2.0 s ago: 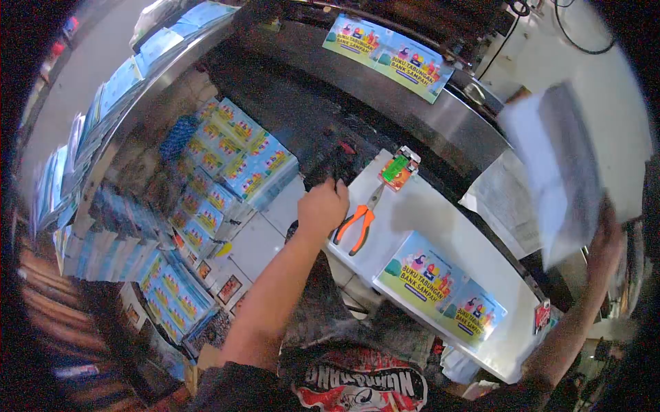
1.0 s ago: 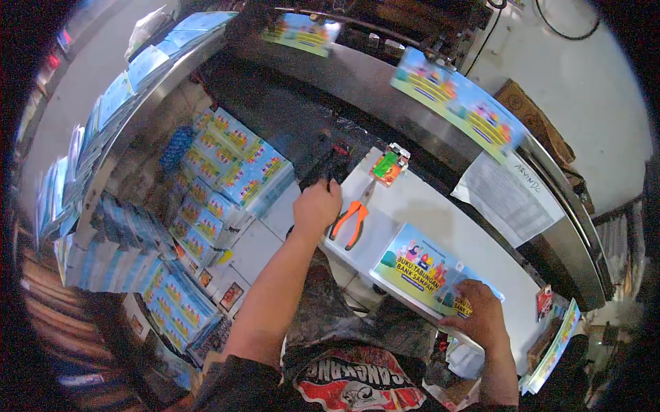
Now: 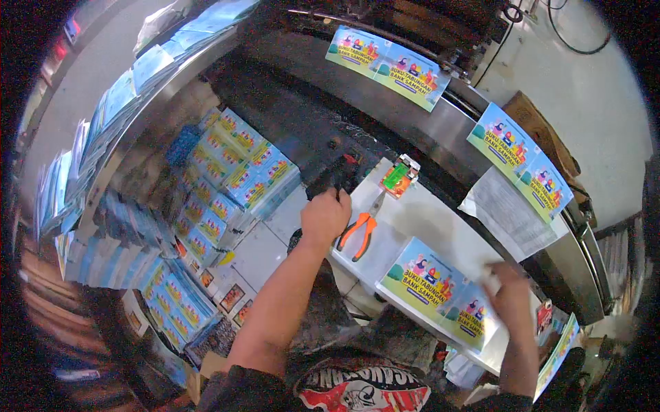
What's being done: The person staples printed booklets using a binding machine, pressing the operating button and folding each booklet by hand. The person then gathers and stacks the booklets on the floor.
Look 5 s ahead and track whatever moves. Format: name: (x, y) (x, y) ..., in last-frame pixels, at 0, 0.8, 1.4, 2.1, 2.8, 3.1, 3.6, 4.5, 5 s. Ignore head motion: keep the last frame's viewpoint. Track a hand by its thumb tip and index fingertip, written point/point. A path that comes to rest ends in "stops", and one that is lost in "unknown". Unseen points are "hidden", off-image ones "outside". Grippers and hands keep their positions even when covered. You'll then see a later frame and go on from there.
colorful printed booklet: (441, 293) (484, 247) (390, 67) (390, 67) (390, 67) (390, 67) hidden hidden hidden
colorful printed booklet: hidden (438, 293) (438, 293) (469, 262) (520, 158) (520, 158) (520, 158) (520, 158) hidden
colorful printed booklet: hidden hidden hidden hidden (444, 293) (441, 292) (473, 267) (386, 65) (386, 65)
colorful printed booklet: hidden hidden hidden hidden hidden hidden (421, 292) (438, 289) (467, 270)
right hand: (485, 286)/(491, 264) (547, 263)/(547, 250) (489, 277)/(498, 257) (514, 289)/(514, 277) (501, 257)/(505, 242) (446, 336)/(466, 298) (535, 272)/(536, 257) (447, 334)/(466, 296) (531, 275)/(533, 262)

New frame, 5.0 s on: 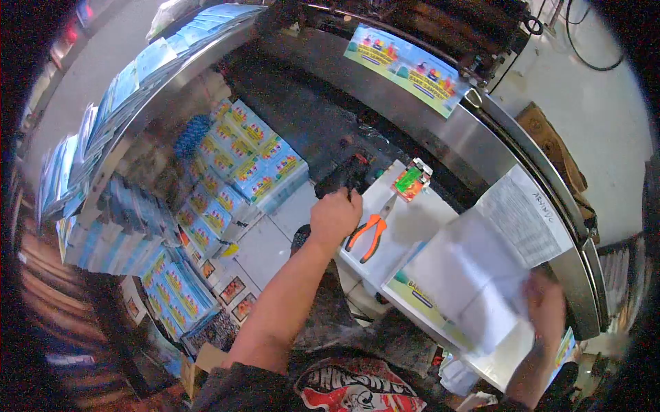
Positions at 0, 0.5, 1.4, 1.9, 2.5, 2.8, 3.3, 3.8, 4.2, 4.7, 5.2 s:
colorful printed booklet: (474, 278) (531, 164) (409, 69) (409, 69) (409, 69) hidden hidden hidden hidden hidden hidden
colorful printed booklet: (423, 301) (423, 301) (459, 286) (541, 141) (405, 65) (405, 65) (405, 65) (405, 65) (405, 65) hidden hidden
colorful printed booklet: hidden hidden hidden (449, 300) (445, 295) (473, 273) (531, 154) (397, 65) stops
colorful printed booklet: hidden hidden hidden hidden hidden hidden (446, 298) (442, 296) (470, 269) (525, 135) (407, 63)
right hand: (535, 287)/(537, 274) (539, 204)/(536, 191) (500, 315)/(501, 302) (556, 194)/(550, 177) (453, 337)/(466, 311) (514, 305)/(516, 292) (546, 194)/(541, 175) (451, 340)/(468, 305) (516, 298)/(516, 284) (552, 184)/(548, 164) (451, 336)/(471, 300)

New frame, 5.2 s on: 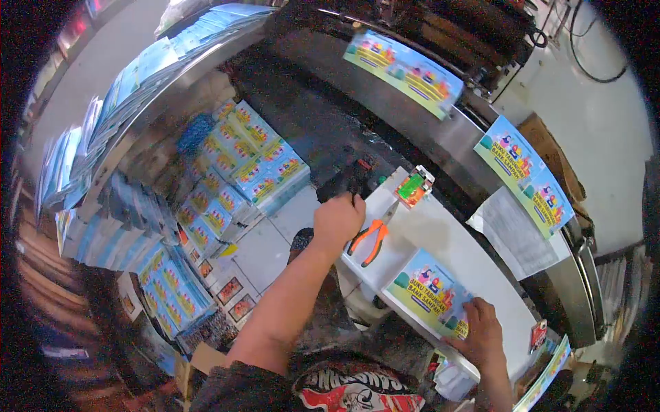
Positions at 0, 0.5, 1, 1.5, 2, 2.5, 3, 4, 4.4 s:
colorful printed booklet: (438, 299) (450, 292) (548, 145) (534, 181) (511, 152) (479, 116) (454, 100) (481, 338) (479, 348)
left hand: (358, 197)/(349, 206) (359, 197)/(347, 203) (357, 197)/(347, 205) (358, 198)/(348, 203) (473, 139)/(467, 142) (436, 100)/(428, 99) (402, 104)/(396, 101) (362, 345)/(361, 297) (370, 329)/(381, 306)
right hand: (449, 341)/(469, 306) (481, 331)/(482, 310) (574, 204)/(573, 183) (464, 332)/(475, 303) (498, 334)/(515, 317) (512, 347)/(523, 337) (512, 345)/(520, 337) (503, 347)/(501, 319) (504, 357)/(504, 329)

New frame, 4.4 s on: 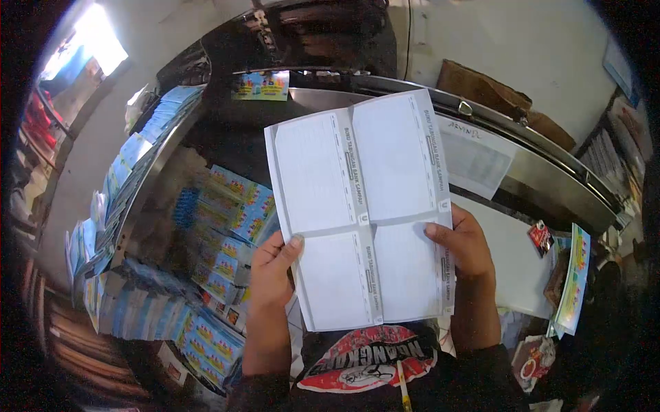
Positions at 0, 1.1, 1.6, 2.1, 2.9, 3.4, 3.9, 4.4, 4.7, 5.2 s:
colorful printed booklet: (363, 214) (365, 203) (374, 206) (438, 208) (527, 48) (432, 108) stops
left hand: (297, 240)/(304, 227) (299, 226)/(305, 219) (320, 218)/(324, 214) (303, 190)/(300, 197) (302, 190)/(302, 195) (299, 167)/(300, 172) (302, 138)/(305, 140) (299, 135)/(305, 141) (303, 138)/(309, 140) (306, 141)/(311, 143)
right hand: (425, 228)/(416, 209) (427, 230)/(422, 202) (426, 224)/(427, 202) (476, 223)/(483, 202) (537, 74)/(538, 58) (448, 149)/(442, 129) (458, 188)/(461, 176) (459, 191)/(458, 183) (465, 202)/(467, 195) (453, 192)/(453, 188)

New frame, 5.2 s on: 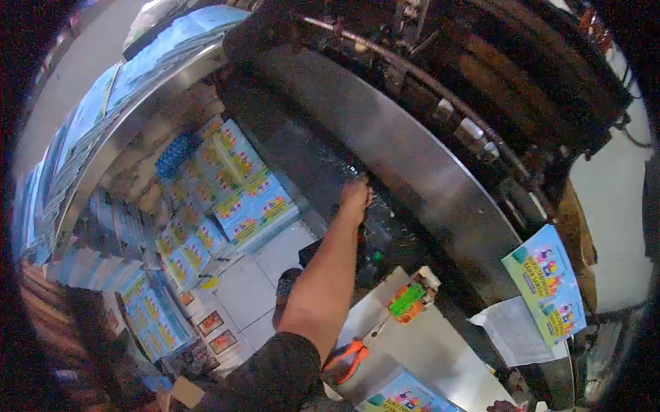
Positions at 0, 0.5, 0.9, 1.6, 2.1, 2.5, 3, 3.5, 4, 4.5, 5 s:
colorful printed booklet: (410, 397) (410, 397) (410, 397) (410, 397) (410, 397) outside (554, 363) (637, 238) (441, 148) stops
colorful printed booklet: hidden hidden hidden hidden hidden hidden (422, 407) (422, 407) outside outside (559, 329)
left hand: (363, 179)/(367, 184) (359, 172)/(366, 176) (355, 170)/(363, 177) (347, 295)/(336, 282) (335, 309)/(321, 299) (334, 305)/(323, 300) (338, 301)/(327, 295) stops
right hand: (495, 411)/(498, 403) (496, 408)/(499, 400) outside/(505, 405) outside outside outside (581, 388)/(594, 370) (630, 291)/(638, 274) outside outside (551, 341)/(556, 320)

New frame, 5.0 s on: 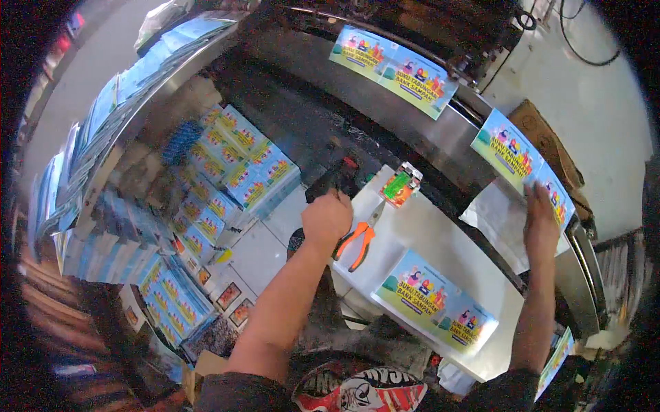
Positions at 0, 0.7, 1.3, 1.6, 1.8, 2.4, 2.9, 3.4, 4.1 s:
colorful printed booklet: (526, 168) (385, 67) (385, 67) (385, 67) (385, 67) hidden hidden hidden hidden
colorful printed booklet: (437, 302) (443, 293) (552, 127) (519, 167) (519, 167) (519, 167) (519, 167) (519, 167) hidden
colorful printed booklet: hidden hidden (437, 302) (437, 302) (431, 300) (440, 291) (531, 154) (495, 154) (495, 154)
colorful printed booklet: hidden hidden hidden hidden hidden hidden (434, 304) (420, 291) (586, 125)
right hand: (540, 212)/(536, 190) (454, 337)/(456, 316) (570, 188)/(567, 160) (493, 272)/(495, 254) (437, 336)/(454, 303) (462, 330)/(466, 313) (556, 193)/(557, 176) (441, 322)/(452, 294) (596, 194)/(602, 166)

